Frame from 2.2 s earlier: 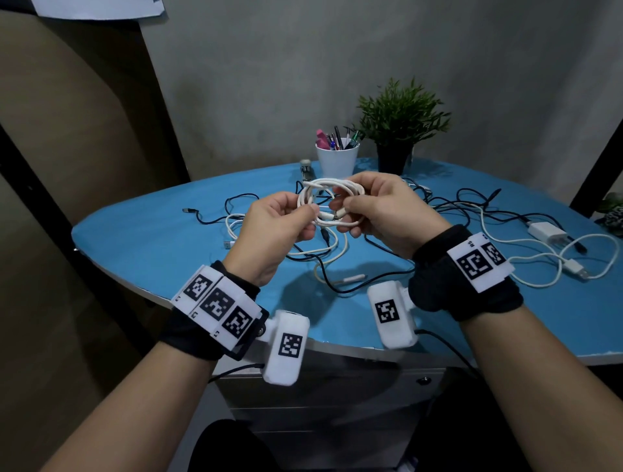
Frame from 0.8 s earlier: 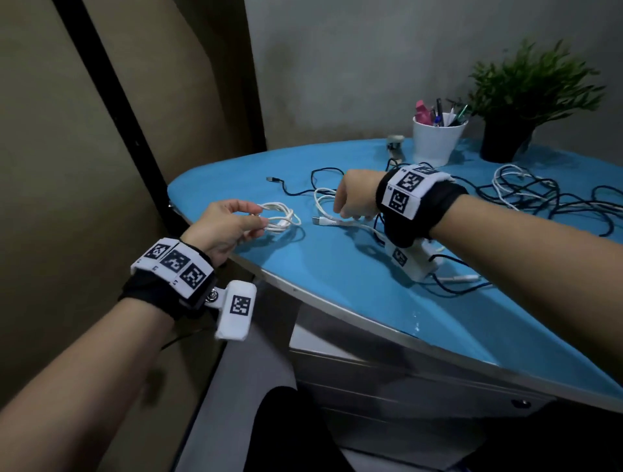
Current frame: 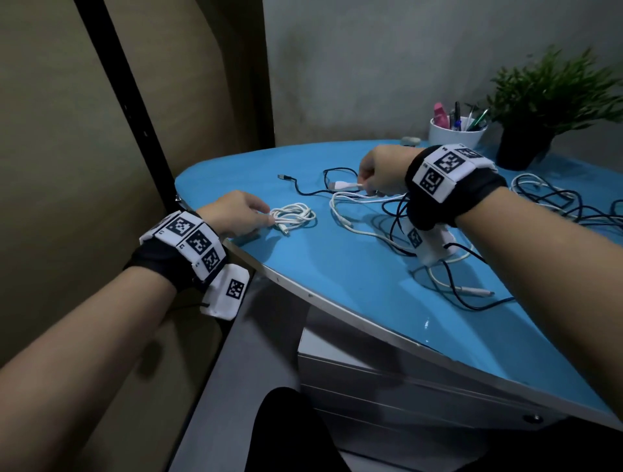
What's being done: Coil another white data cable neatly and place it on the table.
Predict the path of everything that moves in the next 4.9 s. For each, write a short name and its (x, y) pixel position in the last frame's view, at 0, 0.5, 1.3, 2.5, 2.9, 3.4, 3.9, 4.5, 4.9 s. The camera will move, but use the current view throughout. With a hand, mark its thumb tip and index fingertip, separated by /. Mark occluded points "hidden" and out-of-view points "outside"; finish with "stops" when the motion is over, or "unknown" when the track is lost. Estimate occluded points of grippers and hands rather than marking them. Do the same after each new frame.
white data cable: (292, 216) (300, 218) (317, 221) stops
thick off-white data cable: (358, 209) (376, 189) (562, 182) (539, 214) (559, 270) (517, 246) (553, 209) (571, 236) (563, 200)
left hand: (277, 217)/(273, 215) (356, 181)/(342, 176) (511, 213)/(513, 211) (479, 219)/(505, 221) (504, 300)/(511, 289) (502, 184)/(504, 185) (504, 219)/(509, 201) (483, 266)/(484, 270) (492, 190)/(503, 194)
right hand: (366, 183)/(364, 189) (419, 142)/(425, 148) outside outside outside (534, 216)/(532, 245) outside outside (563, 191)/(551, 220)

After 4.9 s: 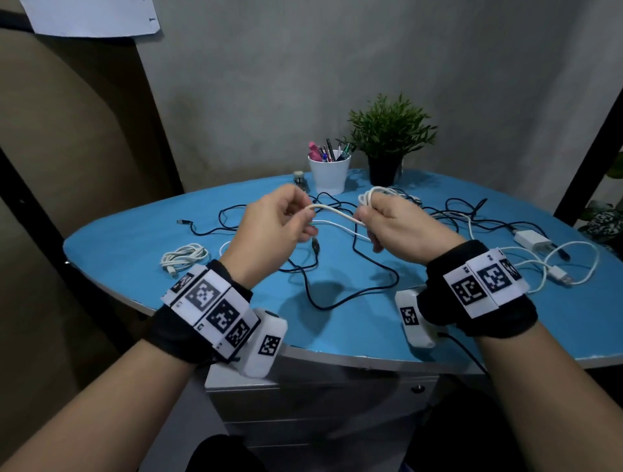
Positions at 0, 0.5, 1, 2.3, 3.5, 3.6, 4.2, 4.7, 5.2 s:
thick off-white data cable: (341, 209) (351, 198) (380, 212) (352, 227) (338, 243) (337, 244) (348, 223) (338, 234) (343, 242)
left hand: (310, 208)/(312, 211) (313, 223)/(322, 222) (338, 259)/(344, 262) (330, 207)/(336, 233) (306, 204)/(307, 204) (305, 203)/(305, 204) (316, 209)/(330, 219) (325, 226)/(338, 230) (338, 242)/(343, 253)
right hand: (355, 202)/(360, 224) (386, 164)/(387, 202) (408, 154)/(388, 165) (359, 210)/(342, 210) (351, 223)/(337, 217) (348, 224)/(335, 219) (362, 203)/(356, 193) (349, 221)/(342, 215) (351, 227)/(344, 233)

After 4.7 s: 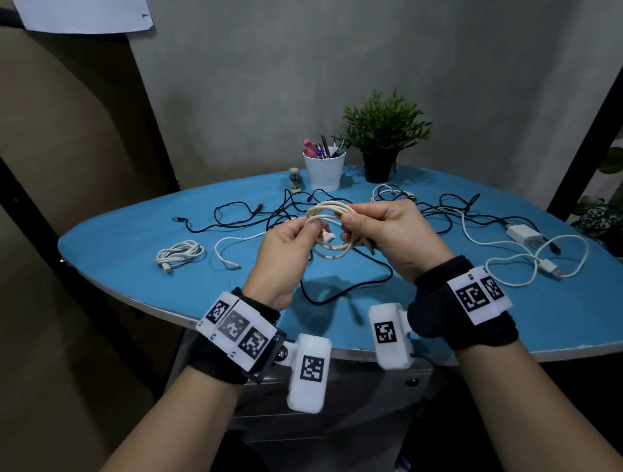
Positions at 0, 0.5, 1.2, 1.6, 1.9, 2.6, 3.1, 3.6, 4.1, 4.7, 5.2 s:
thick off-white data cable: (331, 229) (336, 236) (348, 231) (348, 218) (349, 219) (324, 224) (342, 210) (342, 217) (334, 206) (318, 210) (332, 216)
left hand: (318, 221)/(331, 225) (330, 236)/(335, 247) (326, 253)/(327, 255) (307, 221)/(302, 226) (309, 238)/(306, 244) (296, 202)/(300, 212) (327, 216)/(330, 211) (333, 226)/(341, 238) (326, 226)/(315, 207) (300, 214)/(311, 194) (306, 222)/(320, 203)
right hand: (342, 215)/(335, 210) (344, 222)/(337, 228) (349, 207)/(336, 195) (358, 201)/(348, 206) (361, 200)/(355, 208) (336, 211)/(330, 219) (351, 194)/(345, 189) (350, 197)/(341, 192) (348, 192)/(342, 197) (353, 218)/(348, 221) (359, 217)/(360, 221)

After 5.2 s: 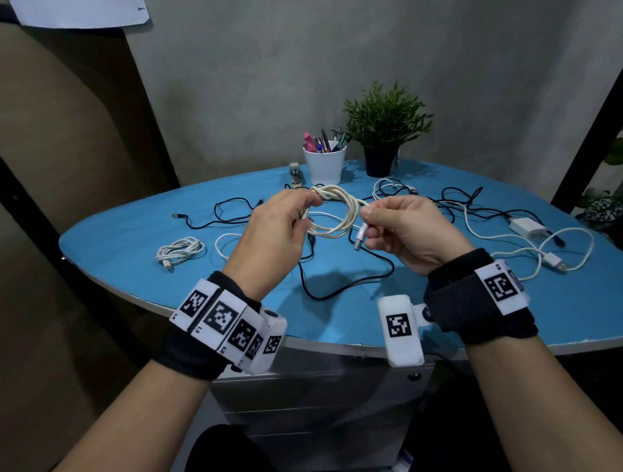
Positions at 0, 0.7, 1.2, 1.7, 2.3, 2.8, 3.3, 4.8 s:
thick off-white data cable: (332, 211) (345, 198) (335, 196) (330, 197) (305, 207) (306, 210) (326, 198) (319, 205)
left hand: (306, 217)/(320, 198) (337, 219)/(337, 196) (319, 214)/(321, 188) (316, 225)/(299, 201) (304, 223)/(284, 221) (292, 221)/(284, 223) (297, 224)/(290, 222) (317, 231)/(318, 226)
right hand: (359, 212)/(361, 216) (347, 203)/(373, 195) (346, 201)/(345, 196) (343, 201)/(339, 206) (318, 214)/(316, 214) (318, 213)/(314, 215) (340, 197)/(336, 203) (333, 208)/(333, 204)

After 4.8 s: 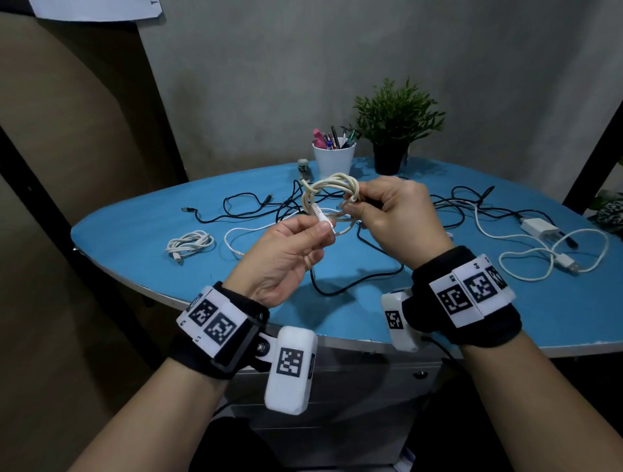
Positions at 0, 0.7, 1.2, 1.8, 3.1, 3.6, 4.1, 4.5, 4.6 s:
thick off-white data cable: (331, 200) (328, 206) (332, 204) (330, 205) (337, 210) (341, 205) (331, 206) (308, 207) (294, 213)
left hand: (329, 226)/(330, 221) (320, 220)/(305, 215) (313, 219)/(305, 206) (317, 212)/(317, 182) (325, 210)/(315, 205) (314, 190)/(328, 205) (312, 194)/(314, 210) (303, 216)/(291, 188) (283, 217)/(276, 189)
right hand: (345, 203)/(345, 200) (340, 209)/(339, 213) (344, 208)/(342, 211) (342, 208)/(338, 211) (347, 210)/(345, 213) (350, 203)/(343, 198) (343, 199)/(334, 191) (327, 203)/(319, 170) (315, 206)/(306, 182)

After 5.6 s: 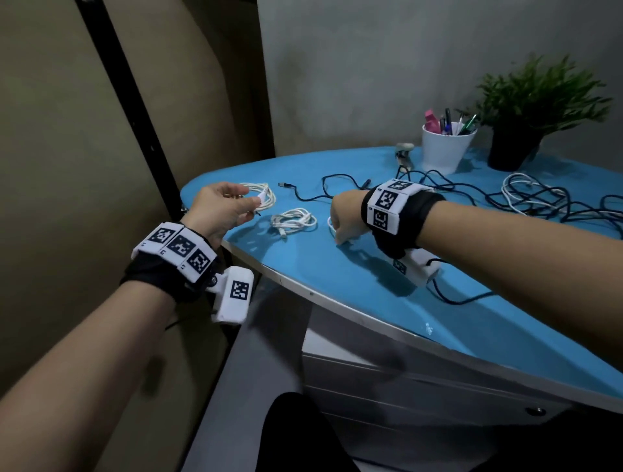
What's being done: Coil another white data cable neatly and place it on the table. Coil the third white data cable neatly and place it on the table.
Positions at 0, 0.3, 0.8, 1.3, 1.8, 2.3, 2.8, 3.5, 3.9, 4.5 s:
thick off-white data cable: (255, 198) (261, 203) (262, 215) stops
thin white data cable: (331, 225) (354, 203) (348, 166) (461, 156) (609, 174) (589, 184) (612, 207) (571, 188) (616, 197) (570, 199)
left hand: (260, 199)/(252, 192) (263, 207)/(256, 199) (274, 199)/(270, 196) (426, 182)/(428, 189) (493, 207)/(494, 218) (515, 152)/(524, 154) (506, 255)/(509, 262) (502, 180)/(507, 185) (514, 239)/(504, 252) (462, 215)/(468, 218)
right hand: (337, 238)/(352, 234) (337, 199)/(345, 207) (367, 141)/(359, 149) (516, 76)/(515, 103) outside/(610, 109) (599, 162)/(600, 216) outside/(619, 133) (576, 169)/(585, 217) outside (537, 204)/(547, 221)

